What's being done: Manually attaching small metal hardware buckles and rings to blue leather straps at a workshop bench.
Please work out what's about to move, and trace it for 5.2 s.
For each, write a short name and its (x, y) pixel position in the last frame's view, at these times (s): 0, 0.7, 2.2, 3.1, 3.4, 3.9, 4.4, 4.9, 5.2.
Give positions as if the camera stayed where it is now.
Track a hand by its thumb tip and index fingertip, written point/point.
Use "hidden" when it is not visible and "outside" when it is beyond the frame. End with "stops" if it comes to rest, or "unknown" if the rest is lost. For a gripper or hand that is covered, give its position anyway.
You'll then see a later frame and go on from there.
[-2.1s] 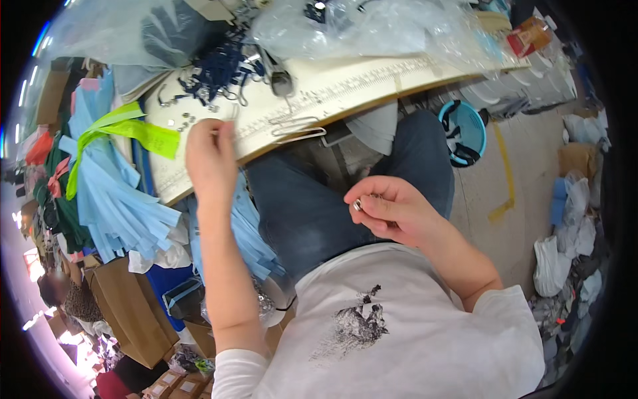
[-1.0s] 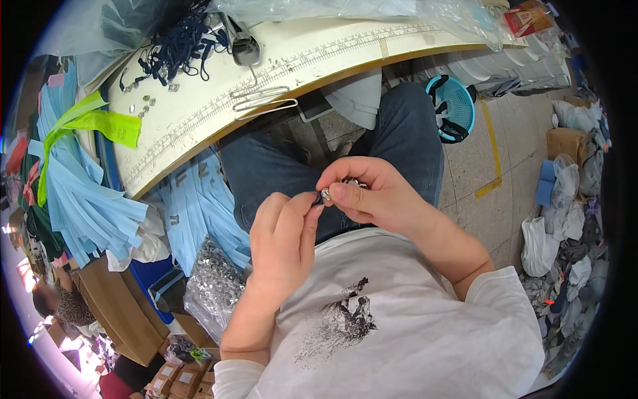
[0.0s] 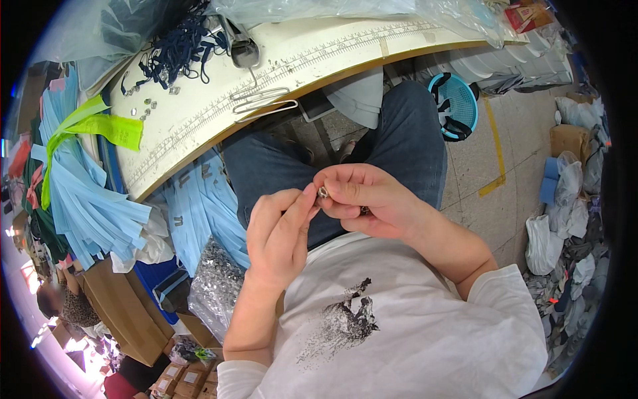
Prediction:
navy blue strap: (316, 200) (316, 197) (311, 203) (327, 196) (323, 193) (322, 193) (320, 190) (321, 192) (316, 176)
handful of small metal buckles: (364, 208) (353, 185) (354, 173) (357, 174) (359, 181) (356, 181) (360, 180) (362, 163) (363, 151)
small silver buckle: (323, 193) (320, 195) (315, 201) hidden hidden hidden (311, 193) (315, 209) (304, 194)
left hand: (306, 209)/(310, 188) (305, 204)/(304, 198) (317, 209)/(306, 198) (325, 217)/(321, 196) (324, 207)/(319, 193) (319, 204)/(314, 195) (316, 202)/(306, 187) (322, 223)/(312, 205) (312, 216)/(303, 191)
right hand: (335, 181)/(315, 188) (332, 191)/(318, 191) (338, 168)/(331, 183) (340, 169)/(332, 181) (334, 185)/(330, 187) (331, 190)/(329, 187) (336, 192)/(333, 189) unknown

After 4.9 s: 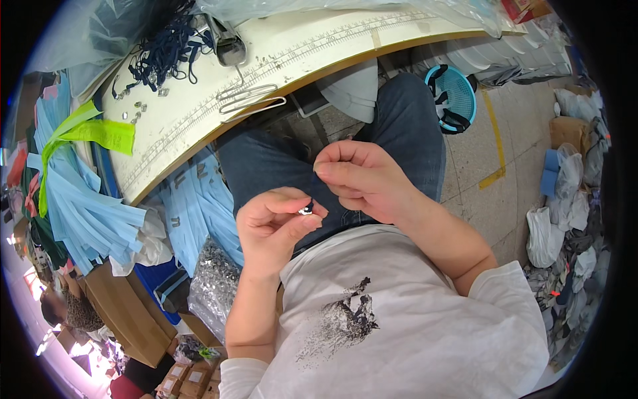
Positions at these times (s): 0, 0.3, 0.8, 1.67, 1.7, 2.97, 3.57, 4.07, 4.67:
navy blue strap: (312, 193) (306, 176) outside outside outside outside hidden hidden hidden
handful of small metal buckles: (354, 161) (354, 149) (392, 10) hidden hidden hidden (351, 171) (350, 177) (350, 180)
small silver buckle: (306, 210) (293, 196) outside outside outside outside hidden hidden hidden
small silver buckle: hidden hidden hidden hidden hidden hidden (326, 176) (316, 182) (309, 183)
left hand: (314, 223)/(303, 206) (304, 217)/(293, 192) (206, 137)/(201, 129) (200, 84)/(193, 81) (201, 87)/(196, 84) (168, 182)/(168, 174) (287, 200)/(291, 191) (296, 195)/(298, 188) (302, 195)/(302, 190)

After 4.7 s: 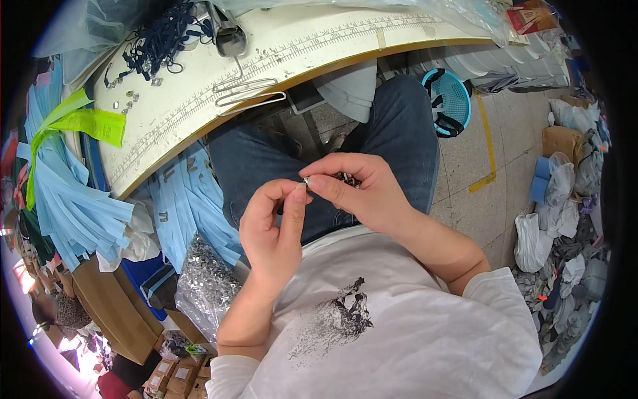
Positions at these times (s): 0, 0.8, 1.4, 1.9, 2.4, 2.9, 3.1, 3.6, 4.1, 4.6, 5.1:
navy blue strap: (304, 186) (299, 200) (308, 186) (309, 184) (312, 179) (315, 180) (306, 181) (321, 175) (319, 172) (309, 1) hidden
handful of small metal buckles: (348, 180) (348, 177) (349, 174) (354, 181) (349, 172) (352, 171) (349, 173) (366, 134) (391, 72) outside outside
small silver buckle: (306, 182) (302, 192) hidden hidden hidden hidden hidden (305, 194) (302, 191) (292, 47) hidden
left hand: (298, 193)/(297, 188) (307, 197)/(299, 187) (305, 198)/(301, 185) (305, 200)/(301, 187) (304, 193)/(300, 184) (310, 195)/(305, 181) (303, 193)/(295, 178) (310, 203)/(301, 181) (313, 197)/(303, 184) (300, 181)/(292, 177) (253, 190)/(245, 188)
right hand: (315, 184)/(305, 176) (325, 164)/(314, 172) (321, 176)/(312, 180) (322, 184)/(313, 180) (318, 184)/(313, 175) (323, 182)/(320, 176) (320, 179)/(317, 176) (336, 146)/(332, 163) (329, 144)/(325, 161) outside outside

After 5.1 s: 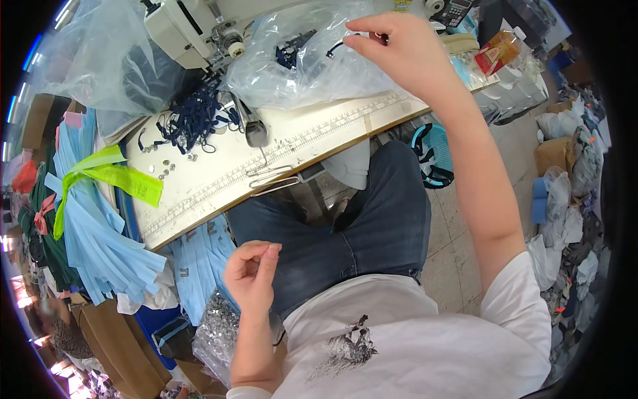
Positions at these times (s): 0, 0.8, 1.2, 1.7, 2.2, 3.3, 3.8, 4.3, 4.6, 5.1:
navy blue strap: (338, 45) (329, 62) hidden hidden hidden hidden hidden hidden hidden hidden
handful of small metal buckles: (379, 38) hidden hidden hidden hidden (367, 256) (350, 244) (348, 248) (348, 248) (348, 241)
small silver buckle: (329, 55) (319, 63) hidden hidden hidden hidden hidden hidden hidden hidden
small silver buckle: hidden hidden hidden hidden (345, 241) (336, 246) (325, 249) (320, 256) (318, 258) (314, 258)
left hand: (273, 250)/(267, 248) (244, 243)/(237, 242) (218, 206)/(209, 200) (220, 151)/(210, 150) (210, 224)/(220, 217) (302, 261)/(303, 253) (308, 259)/(306, 255) (311, 259)/(308, 257) (321, 267)/(312, 255) (320, 261)/(315, 252)
right hand: (351, 39)/(352, 27) (340, 62)/(336, 55) (304, 8)/(311, 3) (343, 215)/(332, 226) (353, 233)/(341, 238) (345, 236)/(340, 242) (333, 244)/(322, 245) (326, 257)/(319, 250) (326, 257)/(317, 254) (326, 244)/(321, 246)

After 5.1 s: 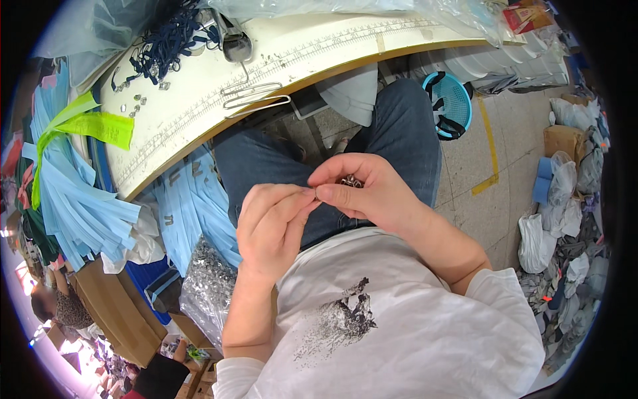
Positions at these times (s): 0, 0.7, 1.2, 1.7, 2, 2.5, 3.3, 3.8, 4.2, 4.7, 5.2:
navy blue strap: (307, 201) (313, 194) (305, 204) (307, 189) (309, 191) (318, 178) (306, 163) hidden hidden hidden hidden
navy blue strap: hidden hidden hidden hidden hidden hidden hidden hidden hidden (151, 146) (290, 201)
handful of small metal buckles: (350, 183) (356, 171) (353, 192) (358, 183) (350, 180) (352, 165) (355, 132) (390, 53) (365, 198) (377, 202) (349, 181)
small silver buckle: (308, 202) (301, 201) (302, 201) (302, 200) (302, 200) (305, 197) (295, 188) hidden hidden hidden hidden
left hand: (314, 205)/(308, 194) (311, 212)/(303, 191) (312, 211)/(297, 204) (310, 204)/(298, 197) (310, 208)/(302, 194) (310, 208)/(302, 190) (303, 199)/(289, 182) (200, 106)/(192, 93) (214, 58)/(211, 47) (119, 132)/(125, 117) (293, 204)/(294, 186)
right hand: (323, 185)/(317, 186) (331, 176)/(326, 166) (323, 203)/(315, 194) (325, 194)/(321, 182) (320, 194)/(317, 184) (335, 154)/(330, 159) (320, 127)/(314, 129) (373, 19)/(358, 15) (354, 166)/(344, 185) (349, 177)/(326, 178) (342, 183)/(324, 183)

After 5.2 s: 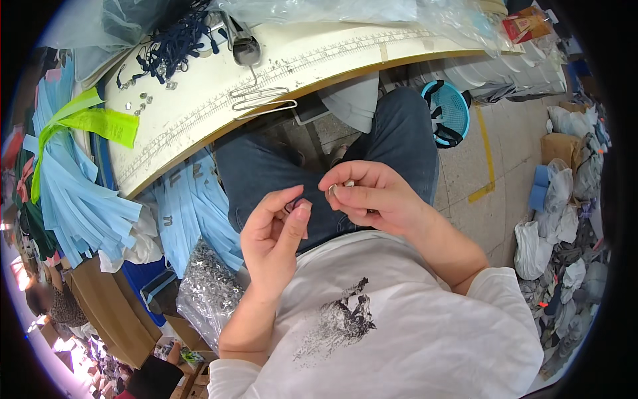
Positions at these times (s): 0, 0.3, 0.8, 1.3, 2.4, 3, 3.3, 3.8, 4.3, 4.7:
navy blue strap: (293, 203) (298, 202) (309, 204) (323, 206) hidden (326, 198) (323, 201) (311, 204) (322, 206) (320, 201)
handful of small metal buckles: (351, 186) (356, 188) (355, 190) (355, 193) (355, 193) (356, 185) (354, 186) (358, 185) (362, 184) (363, 190)
small silver buckle: (333, 190) (338, 197) (330, 201) (328, 204) hidden hidden hidden (315, 201) (314, 213) hidden
left hand: (295, 207)/(297, 189) (291, 211)/(291, 192) (307, 214)/(307, 195) (314, 216)/(316, 201) (322, 214)/(319, 208) (321, 208)/(318, 195) (318, 208)/(315, 196) (318, 207)/(310, 196) (324, 223)/(317, 202) (319, 219)/(307, 209)
right hand: (344, 187)/(326, 187) (345, 194)/(334, 189) (336, 204)/(335, 197) (331, 215)/(330, 198) (331, 202)/(320, 199) (334, 189)/(330, 192) (331, 189)/(328, 195) (334, 176)/(331, 186) (337, 195)/(334, 187) (334, 209)/(330, 194)

